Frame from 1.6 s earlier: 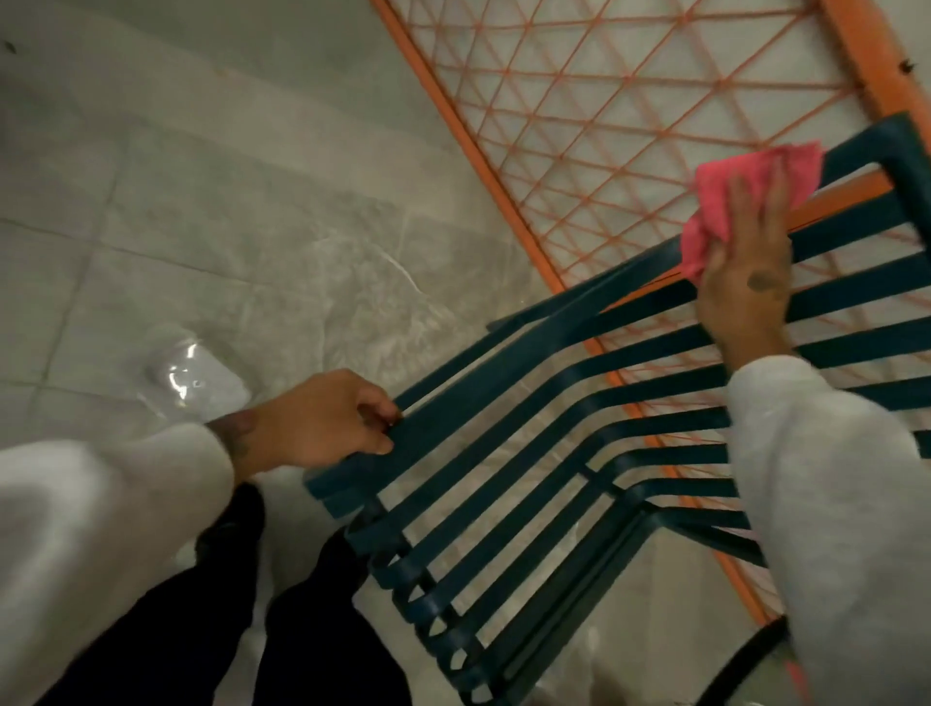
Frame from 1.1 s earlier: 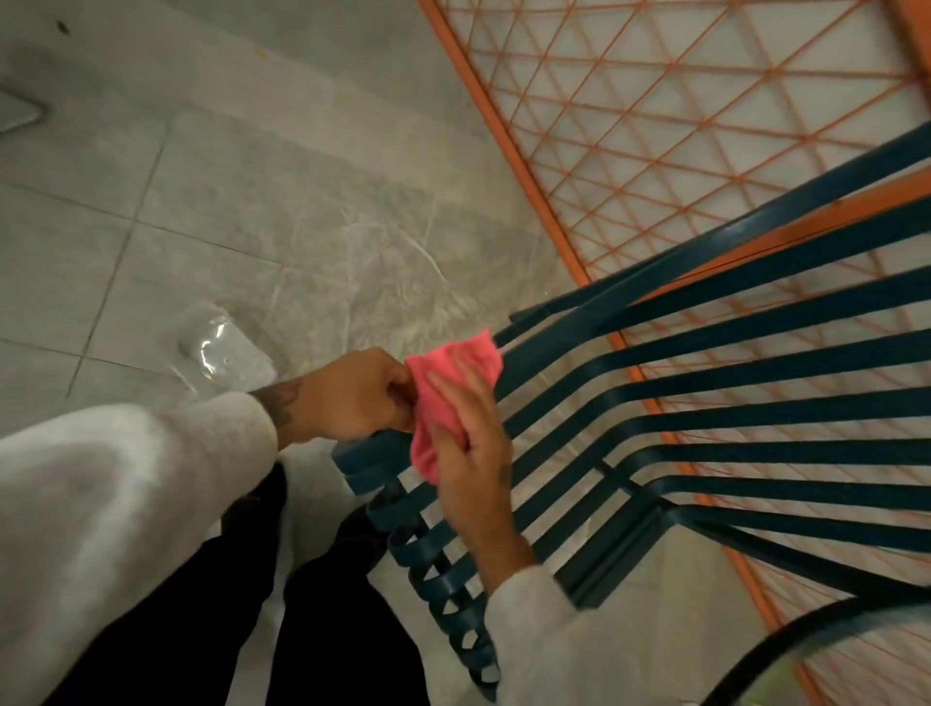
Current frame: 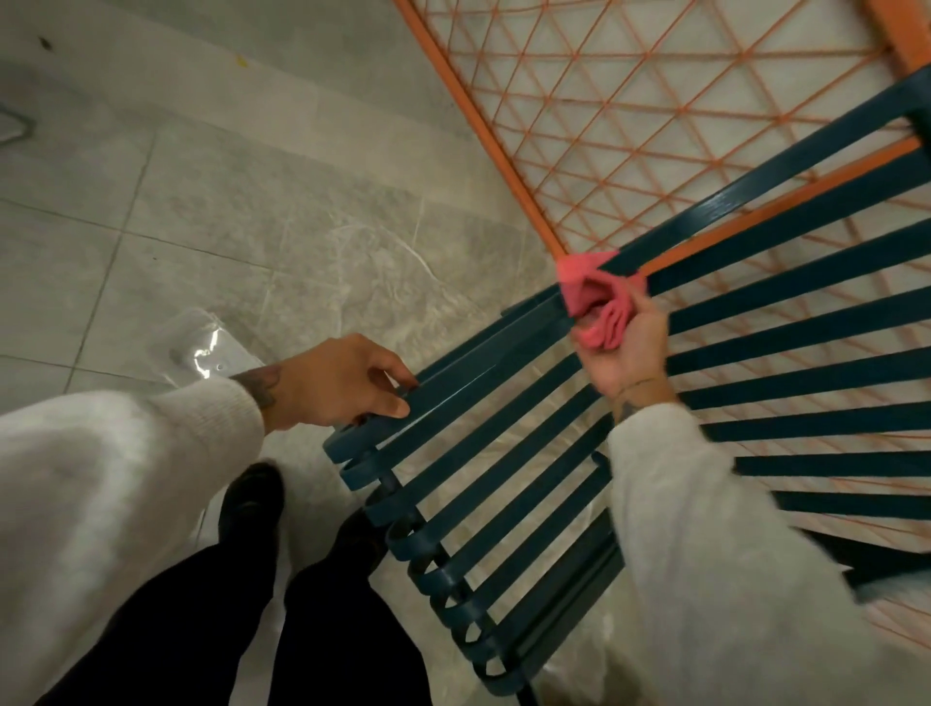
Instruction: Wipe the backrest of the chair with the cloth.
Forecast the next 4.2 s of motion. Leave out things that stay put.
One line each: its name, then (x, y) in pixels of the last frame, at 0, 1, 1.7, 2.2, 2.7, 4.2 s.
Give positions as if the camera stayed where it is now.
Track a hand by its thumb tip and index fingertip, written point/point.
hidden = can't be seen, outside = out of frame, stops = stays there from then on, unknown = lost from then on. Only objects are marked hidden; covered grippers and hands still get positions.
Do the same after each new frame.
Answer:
pink cloth: (598, 298) (359, 450) (337, 451) (431, 405) (621, 269) outside
left hand: (409, 410)/(423, 385) (319, 364)/(336, 391) (335, 397)/(349, 423) (404, 371)/(408, 395) (464, 378)/(471, 361) outside
right hand: (603, 287)/(597, 288) (334, 431)/(380, 409) (321, 444)/(340, 430) (442, 374)/(437, 375) (629, 230)/(632, 247) outside

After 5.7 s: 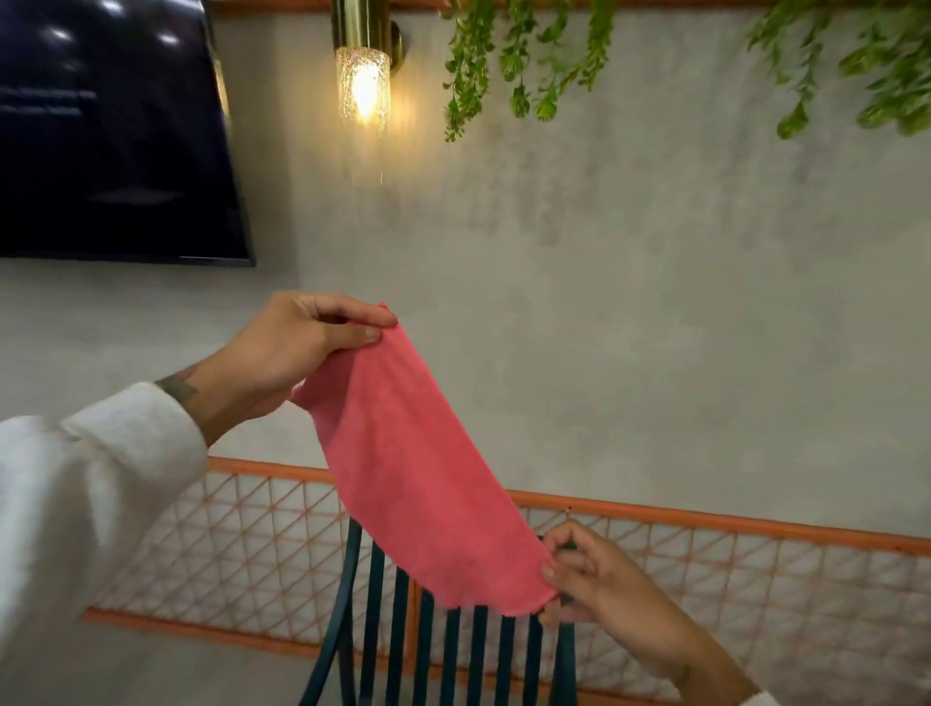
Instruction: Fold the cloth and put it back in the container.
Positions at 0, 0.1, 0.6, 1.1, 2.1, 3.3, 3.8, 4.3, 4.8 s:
pink cloth: (420, 473) (417, 476) (400, 452) (403, 521) (372, 557) (398, 459) (401, 443) (386, 508) (395, 465)
left hand: (382, 335)/(392, 317) (364, 326)/(374, 307) (253, 370)/(274, 356) (276, 421)/(281, 411) (390, 478)/(412, 421) (335, 397)/(351, 373) (337, 393)/(358, 356) (399, 424)/(409, 400) (358, 409)/(363, 407)
right hand: (537, 562)/(541, 568) (548, 555)/(549, 549) (592, 433)/(577, 414) (578, 472)/(558, 464) (389, 453)/(408, 448) (453, 435)/(476, 401) (439, 381)/(455, 317) (402, 414)/(438, 374) (476, 425)/(472, 420)

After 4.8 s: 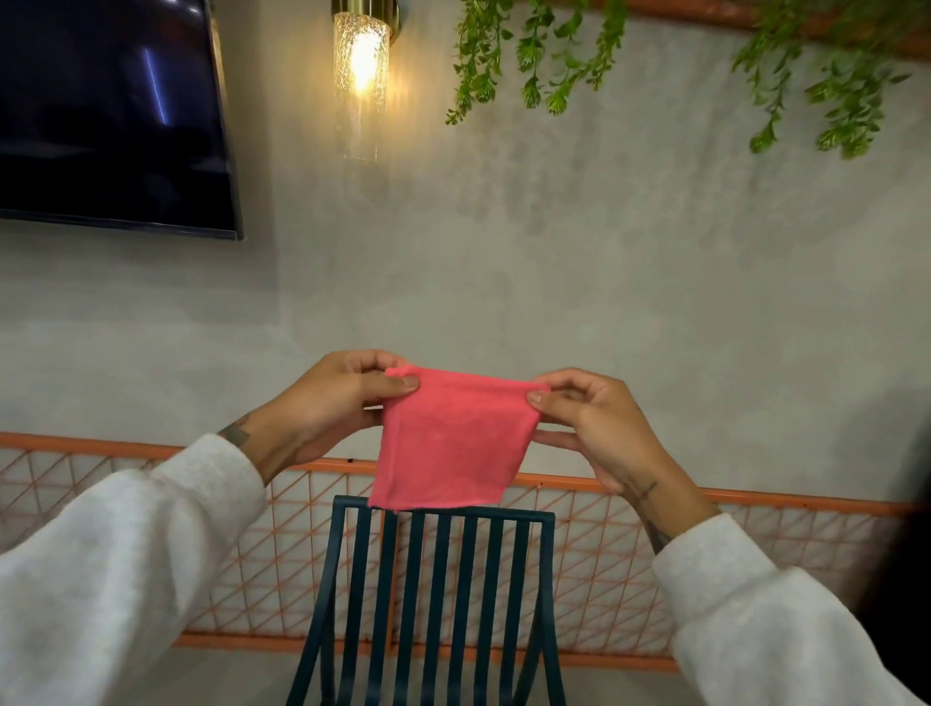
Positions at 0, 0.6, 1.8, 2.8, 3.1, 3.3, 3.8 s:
pink cloth: (454, 438) (444, 481) (448, 534) outside outside outside outside
left hand: (417, 385)/(422, 383) (406, 400)/(413, 411) (387, 516)/(395, 501) outside outside outside outside
right hand: (528, 400)/(524, 395) (491, 425)/(482, 435) (508, 500)/(494, 478) outside outside outside outside

